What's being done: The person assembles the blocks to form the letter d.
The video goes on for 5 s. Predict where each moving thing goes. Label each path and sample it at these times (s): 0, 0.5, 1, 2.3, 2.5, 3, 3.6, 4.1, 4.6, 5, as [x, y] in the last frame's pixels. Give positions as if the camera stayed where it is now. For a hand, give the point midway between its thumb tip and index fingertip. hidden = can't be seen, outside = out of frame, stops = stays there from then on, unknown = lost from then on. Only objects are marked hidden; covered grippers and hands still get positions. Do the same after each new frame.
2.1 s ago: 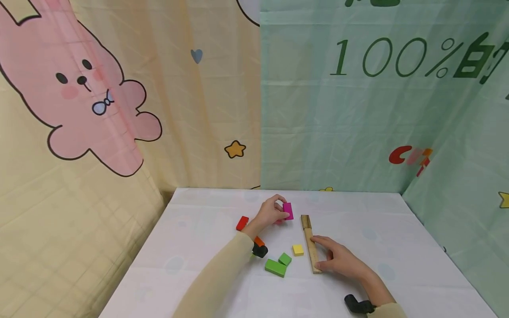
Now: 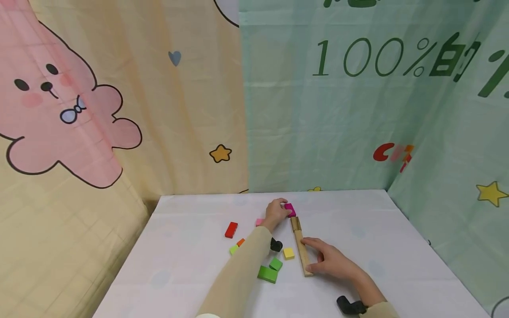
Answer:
left hand: [289, 208] [290, 209] [291, 209] [292, 213] [289, 211] [284, 210] [281, 213] [271, 216] [264, 220] [263, 223]

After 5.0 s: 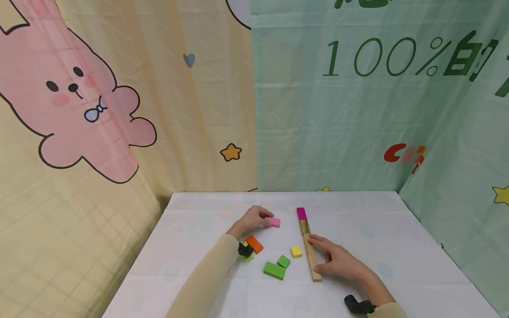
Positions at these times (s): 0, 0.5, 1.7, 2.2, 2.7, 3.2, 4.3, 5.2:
light pink block: [274, 222] [274, 222] [275, 224] [279, 224] [284, 225] [288, 227] [293, 231] [294, 233]
left hand: [271, 221] [271, 223] [272, 223] [276, 223] [280, 224] [285, 225] [290, 232] [292, 234]

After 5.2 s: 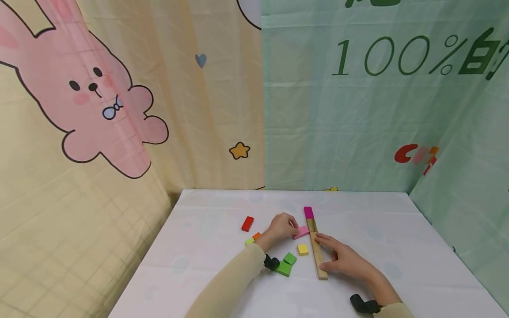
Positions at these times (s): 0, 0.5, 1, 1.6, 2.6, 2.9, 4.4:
left hand: [298, 233] [299, 232] [296, 228] [290, 224] [265, 219] [259, 218] [248, 224]

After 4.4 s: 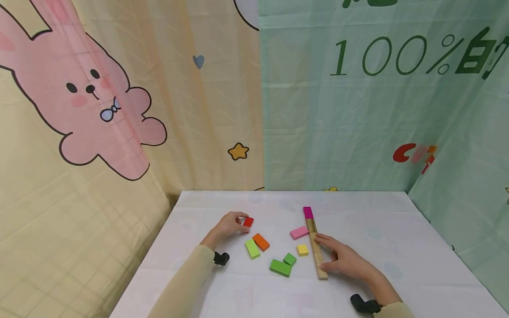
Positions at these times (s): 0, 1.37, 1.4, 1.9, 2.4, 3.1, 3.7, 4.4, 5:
red block: [248, 223] [250, 219] [250, 219] [253, 218] [258, 218] [266, 219] [274, 225] [281, 233] [284, 239]
left hand: [247, 225] [249, 218] [249, 217] [251, 216] [256, 215] [265, 217] [273, 223] [281, 232] [284, 238]

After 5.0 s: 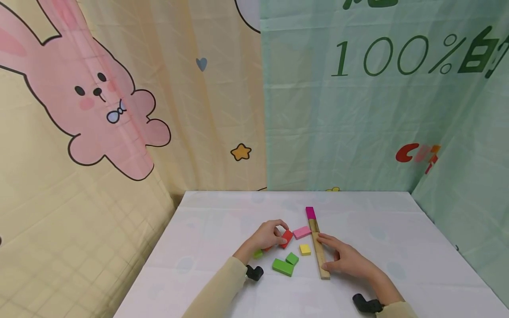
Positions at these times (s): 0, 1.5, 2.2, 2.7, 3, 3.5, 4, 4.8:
left hand: [287, 237] [289, 241] [288, 237] [281, 234] [278, 236] [271, 241] [265, 243] [264, 245]

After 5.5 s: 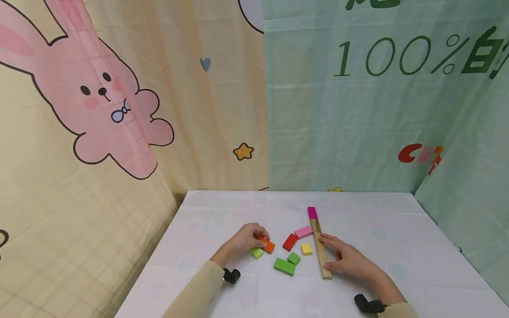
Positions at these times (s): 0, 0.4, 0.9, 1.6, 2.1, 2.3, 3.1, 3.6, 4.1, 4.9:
orange block: [267, 246] [269, 247] [271, 245] [275, 249] [278, 252] [279, 252] [282, 254] [283, 254] [285, 257] [285, 258]
left hand: [266, 244] [267, 245] [270, 244] [273, 243] [277, 245] [278, 246] [280, 247] [283, 250] [285, 254] [285, 256]

